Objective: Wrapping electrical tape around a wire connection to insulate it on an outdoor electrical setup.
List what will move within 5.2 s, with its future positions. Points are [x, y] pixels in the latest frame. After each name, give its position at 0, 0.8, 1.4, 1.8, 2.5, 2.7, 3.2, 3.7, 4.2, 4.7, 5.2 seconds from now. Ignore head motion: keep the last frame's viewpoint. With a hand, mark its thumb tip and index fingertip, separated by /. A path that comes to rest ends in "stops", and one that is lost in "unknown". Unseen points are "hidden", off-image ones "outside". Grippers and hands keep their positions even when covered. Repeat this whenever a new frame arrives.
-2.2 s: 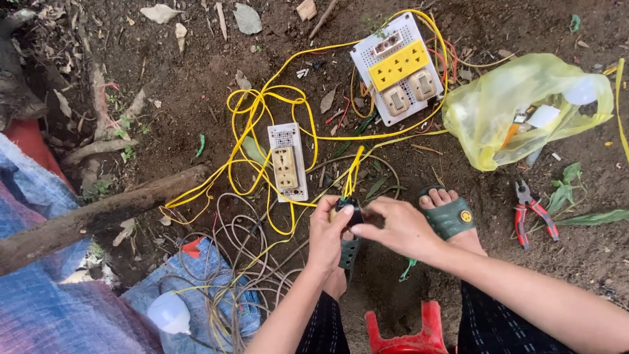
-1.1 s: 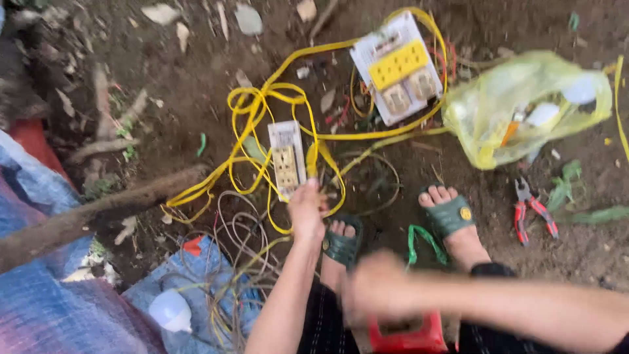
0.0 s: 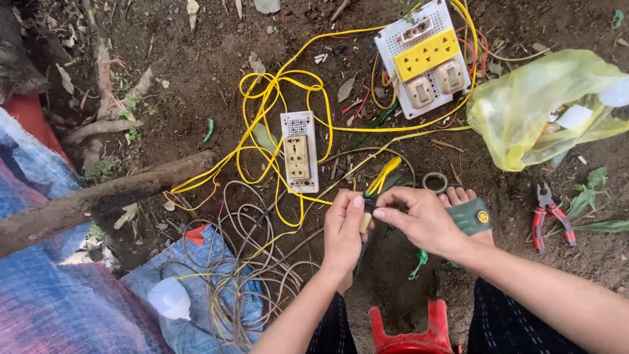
beige plug on yellow cord: [367, 216] [370, 230] [380, 225] [391, 211] [392, 217] [395, 216] [395, 219] [389, 219] [385, 210] [394, 209] [356, 204]
black utility knife: hidden hidden hidden hidden [416, 232] [417, 233] [419, 235] [422, 236] [420, 238] [481, 200] [539, 163]
left hand: [356, 198]/[368, 203] [363, 204]/[379, 206] [371, 208]/[384, 192] [367, 248]/[375, 236] [356, 249]/[361, 223] [359, 220]/[361, 200] [386, 227]/[388, 206] [384, 227]/[383, 207] [380, 220]/[380, 203] [398, 222]/[387, 202] [368, 205]/[365, 200]
right hand: [375, 210]/[373, 209] [377, 223]/[380, 211] [377, 222]/[370, 222] [400, 203]/[413, 214] [401, 207]/[409, 214] [407, 205]/[409, 210] [404, 210]/[399, 212] [401, 216]/[396, 209] [398, 215]/[398, 212] [389, 210]/[395, 214] [425, 203]/[416, 195]

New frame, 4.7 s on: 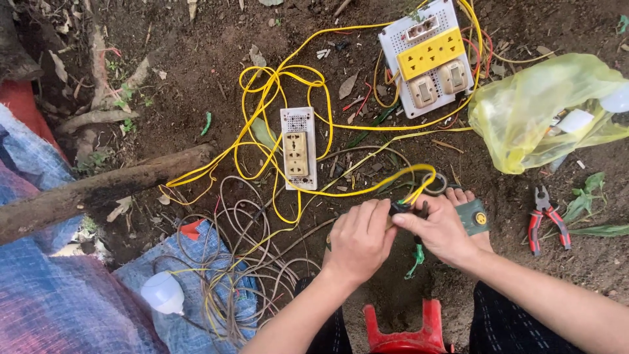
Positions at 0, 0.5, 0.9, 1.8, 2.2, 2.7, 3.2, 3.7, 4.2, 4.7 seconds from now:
beige plug on yellow cord: [393, 208] [355, 202] [334, 199] [373, 221] [377, 223] [380, 222] [378, 221] [357, 209] [364, 204] [370, 198]
black electrical tape roll: [435, 183] [435, 183] [435, 183] [435, 183] [435, 183] [435, 183] [435, 183] [435, 183] [430, 183] [415, 221]
black utility knife: [481, 202] [540, 166] [577, 143] [554, 144] stops
left hand: [398, 222]/[387, 201] [368, 204]/[364, 199] [337, 189]/[339, 198] [366, 196]/[380, 222] [371, 197]/[386, 228] [376, 201]/[387, 210] [376, 200]/[381, 209] [352, 192]/[367, 190] [364, 207]/[361, 184] [390, 226]/[391, 197]
right hand: [388, 210]/[394, 213] [425, 203]/[416, 195] [567, 123]/[578, 112] [379, 207]/[387, 214] [385, 198]/[393, 219] [394, 195]/[392, 214] [390, 202]/[381, 201] [432, 182]/[426, 174] [434, 201]/[425, 179] [425, 235]/[420, 207]

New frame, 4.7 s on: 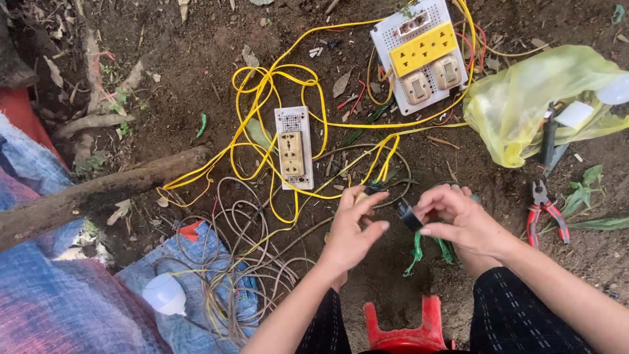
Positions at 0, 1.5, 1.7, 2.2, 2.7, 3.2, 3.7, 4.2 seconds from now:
beige plug on yellow cord: [365, 197] [374, 196] [366, 194] [388, 209] [395, 213] [402, 220] stops
black electrical tape roll: [410, 218] [396, 223] [404, 220] [399, 229] [404, 233] [409, 240] [412, 246] [423, 253]
left hand: [385, 224]/[386, 195] [383, 211]/[393, 206] [383, 222]/[391, 197] [382, 217]/[383, 193] [395, 225]/[389, 203] [402, 234]/[396, 210] [403, 238]/[399, 210] [404, 240]/[398, 212]
right hand: [420, 232]/[416, 204] [413, 238]/[413, 239] [418, 249]/[419, 239] [401, 241]/[396, 238] [401, 233]/[398, 231] [405, 230]/[407, 230] [410, 226]/[413, 227] [410, 225]/[411, 227]

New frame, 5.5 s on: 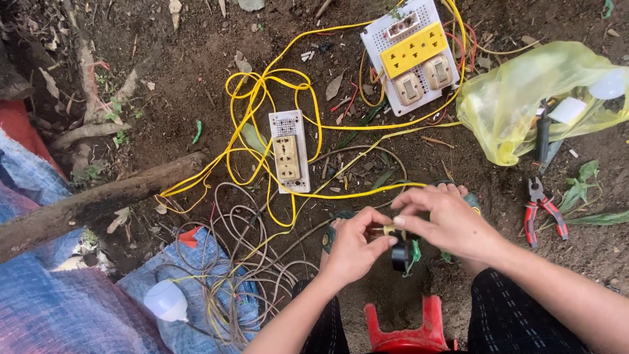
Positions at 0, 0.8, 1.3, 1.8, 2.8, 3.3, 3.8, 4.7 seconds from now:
beige plug on yellow cord: [394, 229] [392, 223] [387, 215] [358, 197] [371, 197] [373, 198] [374, 200] [368, 200]
black electrical tape roll: [400, 256] [376, 200] [373, 190] [370, 187] [383, 211] [387, 211] stops
left hand: [396, 241]/[391, 223] [390, 229]/[394, 219] [384, 223]/[385, 213] [374, 211]/[359, 195] [370, 209]/[370, 184] [371, 210]/[372, 188] [370, 212]/[372, 190] [366, 211]/[366, 194]
right hand: [398, 217]/[392, 207] [368, 204]/[364, 191] [369, 183]/[363, 164] [363, 203]/[358, 177] [387, 222]/[388, 210] [392, 223]/[390, 200] [394, 219]/[393, 209] [385, 224]/[384, 202]

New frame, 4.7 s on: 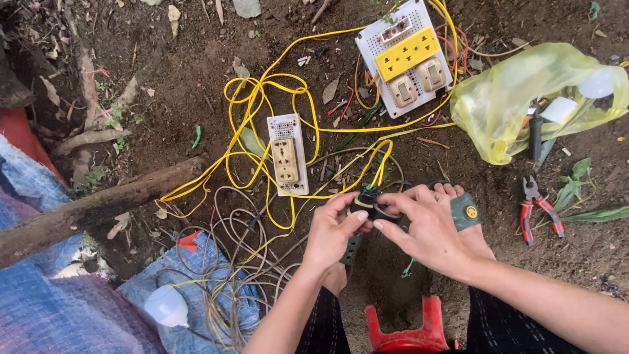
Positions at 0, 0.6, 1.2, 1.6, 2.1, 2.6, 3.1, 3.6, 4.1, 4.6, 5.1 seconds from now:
beige plug on yellow cord: [365, 202] [366, 203] [371, 204] [368, 207] [367, 207] [368, 213] [372, 210] [365, 205] [367, 204] [368, 211] [370, 216]
black electrical tape roll: [387, 209] [388, 212] [390, 212] [387, 209] [388, 204] [388, 211] [390, 211] [384, 209] [384, 209] [378, 205] [371, 202]
left hand: [362, 213]/[362, 196] [366, 218]/[365, 199] [374, 218]/[369, 206] [365, 216]/[372, 209] [367, 217]/[366, 207] [361, 214]/[372, 204] [376, 228]/[376, 193] [371, 221]/[361, 195] [369, 221]/[365, 202] [377, 225]/[358, 216] [376, 234]/[365, 212]
right hand: [382, 224]/[380, 203] [382, 225]/[382, 209] [385, 222]/[385, 221] [384, 219]/[384, 218] [385, 215]/[384, 212] [381, 220]/[380, 219] [381, 225]/[387, 222] [381, 224]/[378, 214] [381, 222]/[377, 211] [380, 227]/[384, 224] [382, 227]/[389, 223]

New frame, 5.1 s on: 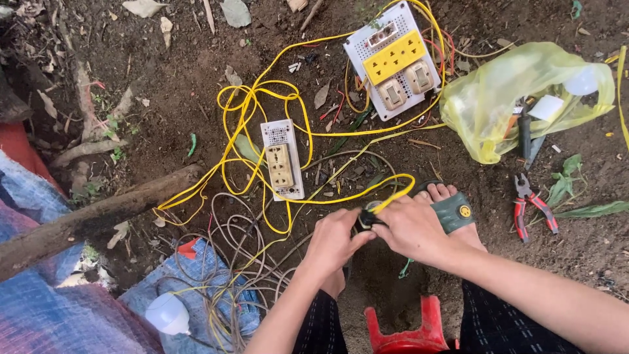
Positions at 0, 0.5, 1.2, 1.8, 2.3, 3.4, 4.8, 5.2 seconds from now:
beige plug on yellow cord: [365, 218] [339, 208] [339, 209] [347, 212] [354, 214] [354, 213] [356, 221] [347, 220]
black electrical tape roll: [365, 204] [359, 201] [362, 202] [368, 204] [374, 213] [375, 215] [531, 103] [524, 105]
black utility knife: [524, 134] [520, 140] [516, 147] [381, 233] [373, 240] hidden hidden hidden
left hand: [370, 236]/[360, 215] [350, 219]/[353, 218] [353, 224]/[351, 212] [361, 228]/[351, 207] [367, 233]/[356, 209] [365, 230]/[358, 211] [353, 226]/[367, 210] [352, 224]/[361, 221]
right hand: [376, 229]/[384, 225] [521, 128]/[518, 124] [535, 125]/[541, 135] [394, 234]/[375, 197] [380, 235]/[366, 220] [379, 234]/[369, 220] [511, 124]/[515, 117] [511, 123]/[528, 110]

